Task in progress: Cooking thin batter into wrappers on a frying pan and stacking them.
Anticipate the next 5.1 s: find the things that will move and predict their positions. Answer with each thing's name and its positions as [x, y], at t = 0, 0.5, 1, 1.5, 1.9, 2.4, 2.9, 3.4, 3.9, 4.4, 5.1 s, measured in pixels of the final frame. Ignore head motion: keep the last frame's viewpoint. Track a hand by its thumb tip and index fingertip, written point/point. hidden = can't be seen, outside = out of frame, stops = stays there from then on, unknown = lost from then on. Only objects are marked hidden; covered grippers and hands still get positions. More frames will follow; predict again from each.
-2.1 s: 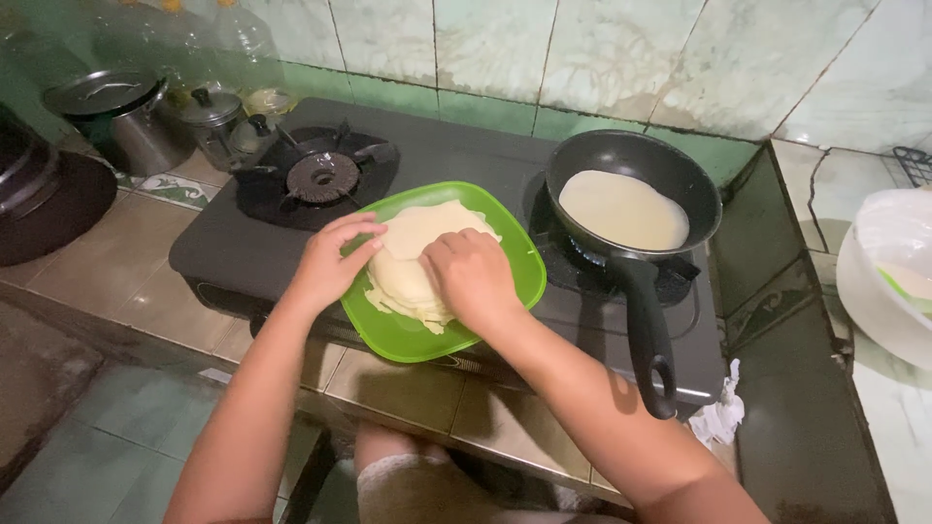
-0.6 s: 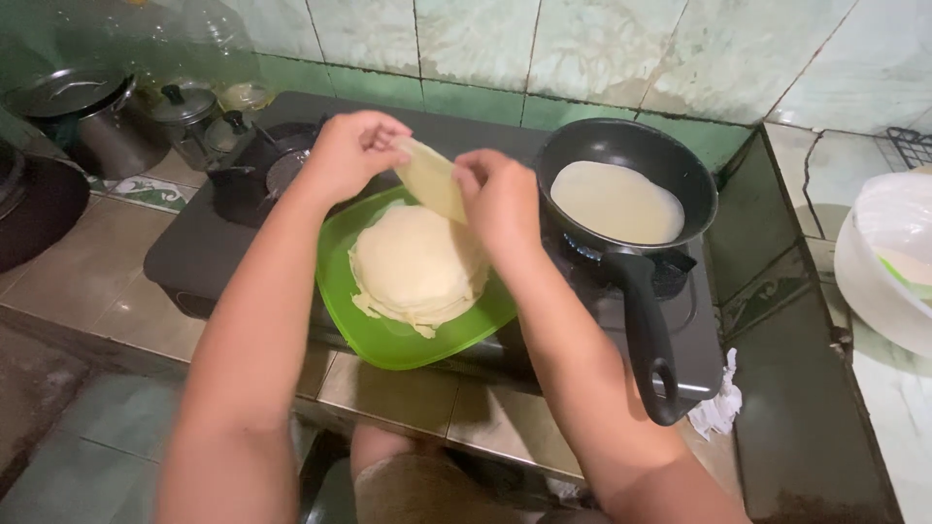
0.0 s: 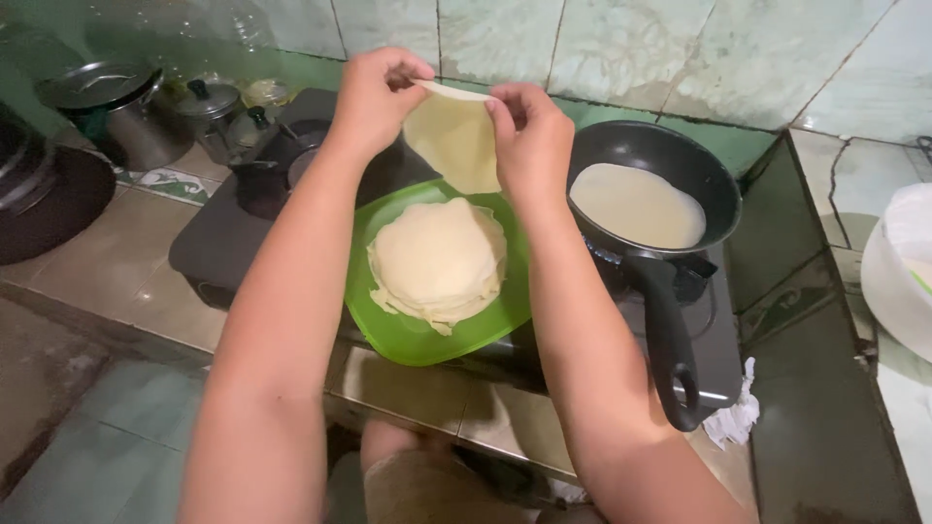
thin pale round wrapper: [454, 140] [406, 183] [422, 243] [433, 252] [434, 252] [432, 249] [429, 250] [431, 253] [428, 252] [426, 244] [357, 231]
left hand: [426, 87]/[426, 76] [368, 169]/[365, 156] [382, 290]/[382, 278] [392, 275]/[387, 267] [458, 194]/[460, 185] [453, 188]/[452, 184] [450, 190]/[446, 190] [467, 218]/[485, 208] [472, 203]/[477, 202] [440, 191]/[440, 192] [331, 153]/[340, 158]
right hand: [492, 101]/[498, 94] [450, 159]/[453, 150] [459, 282]/[459, 271] [501, 253]/[500, 246] [488, 243]/[497, 238] [491, 249]/[501, 235] [486, 246]/[504, 230] [484, 242]/[496, 224] [471, 241]/[485, 234] [473, 240]/[488, 233] [397, 230]/[398, 220]

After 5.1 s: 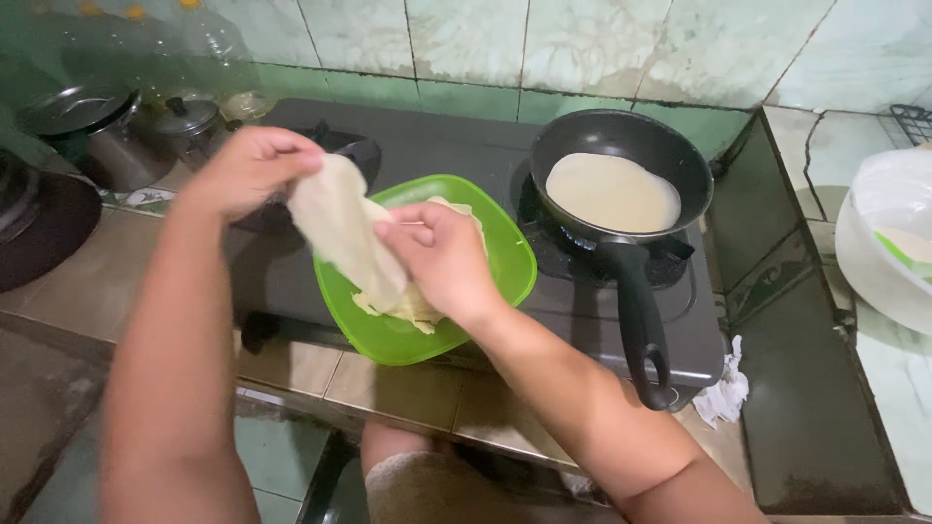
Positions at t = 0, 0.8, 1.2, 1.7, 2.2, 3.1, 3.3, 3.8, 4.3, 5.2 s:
thin pale round wrapper: [347, 233] [418, 221] [421, 230] [423, 243] [417, 244] [456, 241] stops
left hand: [317, 159]/[327, 164] [413, 153]/[418, 156] [431, 166]/[433, 167] [433, 178]/[430, 177] [417, 191]/[414, 188] [568, 12]/[599, 63] [663, 14]/[701, 32] [764, 23]/outside [798, 101]/[808, 101] [826, 178]/[820, 174]
right hand: [383, 228]/[384, 219] [465, 203]/[466, 199] [478, 211]/[481, 209] [483, 223]/[488, 210] [465, 256]/[470, 251] outside outside outside outside [927, 186]/[923, 165]

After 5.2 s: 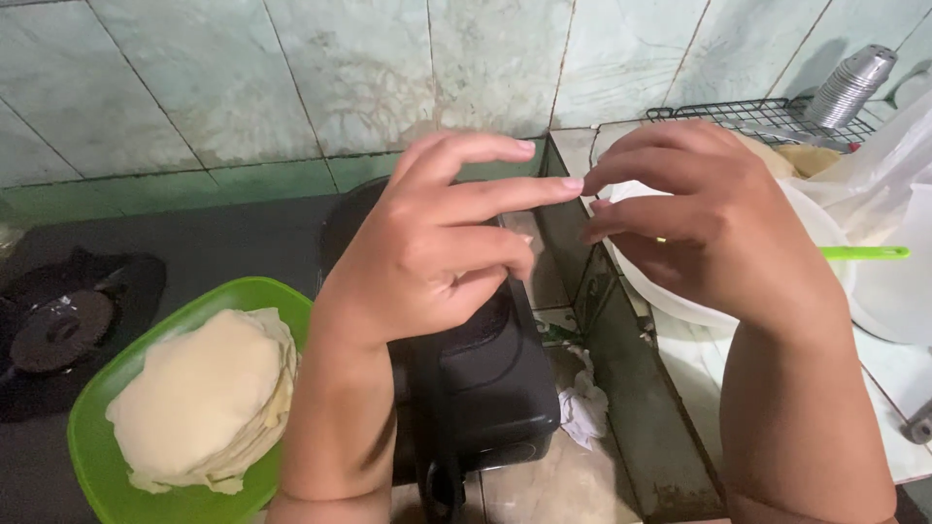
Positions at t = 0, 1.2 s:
left hand: [521, 261]/[507, 264] [569, 284]/[570, 260]
right hand: [613, 240]/[594, 230] [576, 262]/[580, 236]

